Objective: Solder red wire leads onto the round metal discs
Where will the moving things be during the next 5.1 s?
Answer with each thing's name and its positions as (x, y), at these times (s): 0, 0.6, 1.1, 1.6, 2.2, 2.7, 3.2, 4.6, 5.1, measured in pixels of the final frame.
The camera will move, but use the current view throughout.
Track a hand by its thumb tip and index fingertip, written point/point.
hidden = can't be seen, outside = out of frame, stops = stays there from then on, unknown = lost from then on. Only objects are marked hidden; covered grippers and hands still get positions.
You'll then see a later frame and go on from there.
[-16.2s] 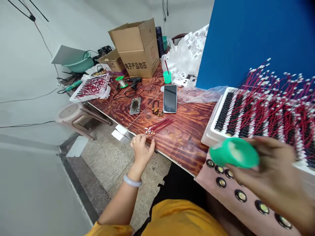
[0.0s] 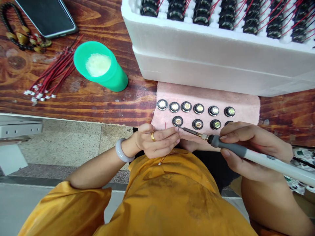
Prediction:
red and black wire lead with white connector: (165, 155) (165, 155) (165, 156) (168, 146) (169, 144) (165, 156) (157, 158) (155, 151) (156, 151)
grey and white soldering iron: (244, 152) (247, 154) (253, 155) (289, 155) (283, 168) (284, 174) hidden (247, 185) hidden
left hand: (171, 141)/(177, 140) (172, 143)/(175, 133) (170, 143)/(177, 144) (161, 137)/(168, 136) (152, 140)/(160, 138) (154, 145)/(158, 147) (165, 134)/(164, 138) (168, 133)/(168, 135) (168, 133)/(169, 134)
right hand: (220, 153)/(225, 140) (225, 154)/(232, 143) (230, 154)/(237, 145) (267, 154)/(285, 142) (266, 167)/(280, 161) (271, 172)/(280, 165) unknown

